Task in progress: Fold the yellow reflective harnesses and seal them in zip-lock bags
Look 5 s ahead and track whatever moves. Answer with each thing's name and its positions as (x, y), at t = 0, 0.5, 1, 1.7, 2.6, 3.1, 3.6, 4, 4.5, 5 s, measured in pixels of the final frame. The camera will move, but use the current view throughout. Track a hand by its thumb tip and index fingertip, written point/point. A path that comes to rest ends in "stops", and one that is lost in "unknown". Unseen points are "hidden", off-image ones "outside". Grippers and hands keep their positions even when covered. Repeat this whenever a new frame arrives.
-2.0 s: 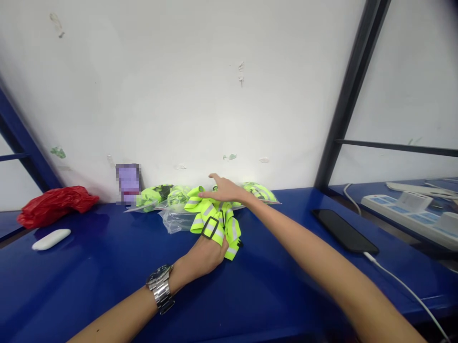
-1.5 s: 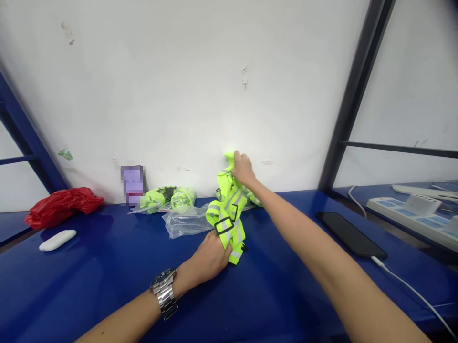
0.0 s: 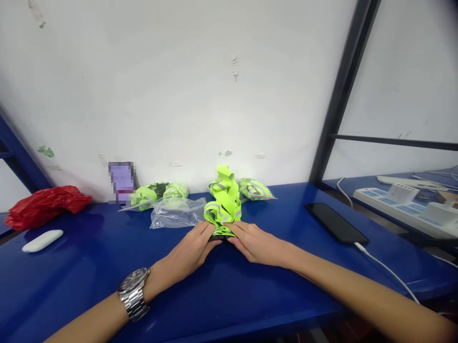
yellow reflective harness: (224, 206) (218, 221) (214, 220) (213, 222) (212, 228) (209, 226) (213, 231) (225, 232) (219, 233) (220, 231)
left hand: (218, 243)/(220, 238) (218, 237)/(215, 240) (217, 234)/(210, 245) (212, 243)/(217, 242) (205, 222)/(205, 232) (199, 220)/(197, 224) (190, 220)/(195, 210) (226, 251)/(227, 229) (220, 218)/(214, 226) (218, 219)/(217, 224)
right hand: (230, 241)/(224, 230) (230, 228)/(234, 239) (223, 266)/(221, 235) (228, 247)/(233, 245) (217, 217)/(218, 216) (216, 251)/(216, 227) (223, 262)/(228, 238) (223, 252)/(233, 239) (228, 212)/(228, 214) (222, 250)/(221, 223)

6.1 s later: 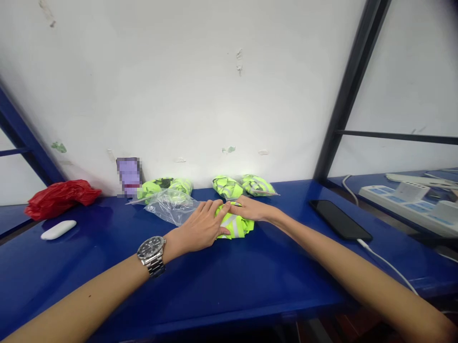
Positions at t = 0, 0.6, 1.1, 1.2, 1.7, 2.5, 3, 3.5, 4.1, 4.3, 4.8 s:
yellow reflective harness: (233, 222) (235, 221) (233, 215) (234, 213) (239, 215) (237, 213) (236, 213) (237, 211) (239, 210) (241, 212) (239, 214)
clear zip-lock bag: (171, 207) (171, 207) (171, 207) (171, 207) (171, 207) (171, 207) (171, 207) (183, 208) (191, 212) (195, 208) (199, 208)
left hand: (232, 233)/(230, 205) (231, 235)/(230, 212) (217, 226)/(230, 201) (218, 225)/(230, 198) (232, 228)/(241, 196) (234, 231)/(231, 192) (224, 233)/(225, 190) (190, 233)/(204, 200) (212, 228)/(214, 194) (217, 229)/(223, 198) (222, 235)/(226, 194)
right hand: (224, 209)/(244, 211) (230, 203)/(242, 216) (227, 208)/(228, 209) (228, 206)/(226, 203) (239, 197)/(230, 202) (235, 203)/(226, 199) (233, 204)/(231, 197) (233, 203)/(234, 199) (237, 200)/(233, 198) (236, 202)/(231, 201) (233, 205)/(229, 199)

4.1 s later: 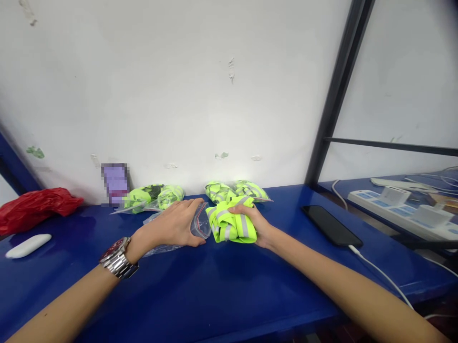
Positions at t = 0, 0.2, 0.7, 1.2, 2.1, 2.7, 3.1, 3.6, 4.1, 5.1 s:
yellow reflective harness: (232, 221) (233, 223) (231, 226) (230, 221) (226, 219) (227, 216) (228, 214) (223, 220) (221, 222) (220, 224)
clear zip-lock bag: (177, 229) (181, 226) (184, 227) (197, 209) (195, 217) (196, 205) (197, 204) (196, 222) (200, 223) (187, 225)
left hand: (203, 240)/(206, 203) (209, 242)/(215, 208) (214, 249)/(218, 204) (209, 217)/(203, 225) (220, 231)/(217, 239) (213, 225)/(211, 228) (208, 224)/(208, 230) (211, 237)/(211, 251) (213, 236)/(208, 203) (213, 236)/(214, 202)
right hand: (229, 211)/(226, 208) (228, 213)/(223, 211) (225, 216)/(221, 209) (228, 211)/(226, 204) (224, 208)/(227, 204) (222, 215)/(224, 202) (227, 212)/(226, 202) (218, 218)/(221, 206) (219, 218)/(226, 201) (211, 219)/(215, 226)

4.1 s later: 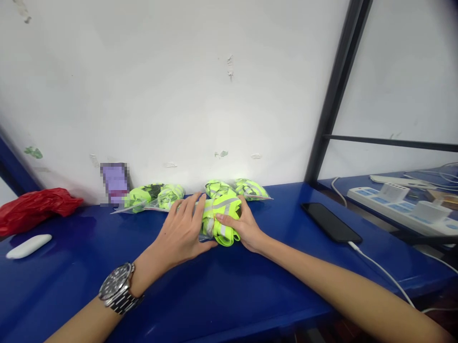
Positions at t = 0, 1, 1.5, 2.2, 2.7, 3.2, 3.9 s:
yellow reflective harness: (222, 220) (221, 223) (214, 219) (217, 239) (223, 213) stops
clear zip-lock bag: (202, 221) (191, 225) (202, 222) (207, 237) (202, 213) (196, 210) (197, 207)
left hand: (213, 234)/(208, 201) (214, 235)/(214, 200) (207, 236)/(206, 204) (209, 255)/(220, 232) (206, 224)/(207, 208) (210, 220)/(207, 225) (207, 223)/(205, 227)
right hand: (220, 216)/(226, 199) (212, 217)/(216, 225) (220, 228)/(212, 216) (213, 245)/(216, 224) (221, 210)/(225, 201) (220, 208)/(223, 203) (218, 216)/(225, 208)

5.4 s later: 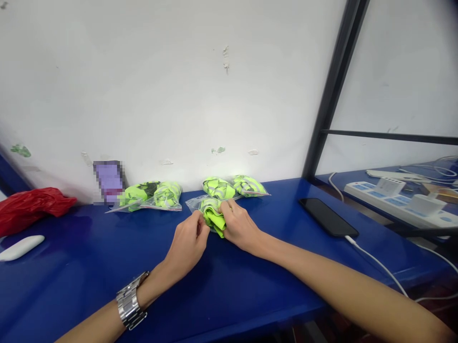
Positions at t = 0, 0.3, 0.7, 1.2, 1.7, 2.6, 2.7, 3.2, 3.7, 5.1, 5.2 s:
yellow reflective harness: (213, 215) (212, 213) (207, 213) (211, 217) (208, 220) (208, 219) (207, 222) (211, 219) (212, 221) (202, 213) (201, 212)
clear zip-lock bag: (204, 211) (206, 212) (206, 212) (208, 215) (208, 218) (208, 218) (207, 220) (210, 219) (212, 220) (203, 212) (201, 211)
left hand: (204, 224)/(203, 231) (218, 237)/(220, 245) (197, 218)/(197, 224) (215, 235)/(215, 245) (198, 216)/(200, 210) (204, 217)/(206, 215) (203, 215)/(205, 213) (212, 229)/(216, 230) (204, 217)/(205, 213) (186, 210)/(185, 214) (186, 202)/(183, 207)
right hand: (228, 218)/(219, 215) (228, 221)/(219, 206) (217, 219)/(217, 197) (222, 220)/(225, 215) (214, 216)/(218, 210) (221, 213)/(219, 211) (214, 219)/(215, 210) (226, 220)/(217, 210) (213, 236)/(216, 200) (225, 210)/(214, 203) (215, 220)/(207, 208)

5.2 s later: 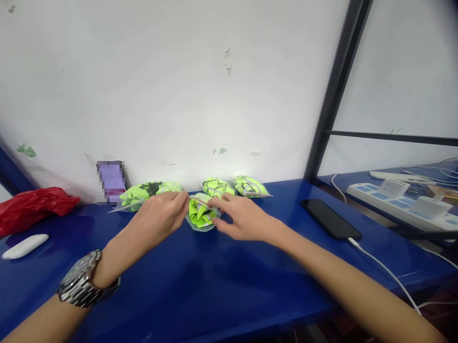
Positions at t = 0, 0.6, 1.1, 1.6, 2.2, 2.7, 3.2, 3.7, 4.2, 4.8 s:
yellow reflective harness: (202, 212) (204, 224) (200, 216) (203, 216) (203, 218) stops
left hand: (187, 202)/(184, 208) (180, 185)/(187, 187) (173, 185)/(173, 188) (171, 189)/(177, 178) (176, 193)/(174, 196) (174, 194)/(171, 197) (180, 195)/(179, 197) (178, 196)/(179, 198) (183, 197)/(183, 199) (183, 199)/(183, 201)
right hand: (216, 221)/(208, 209) (220, 191)/(221, 191) (221, 183)/(225, 185) (224, 184)/(222, 188) (231, 187)/(229, 193) (226, 188)/(230, 193) (220, 191)/(223, 192) (223, 190)/(225, 195) (216, 194)/(219, 196) (215, 193)/(220, 196)

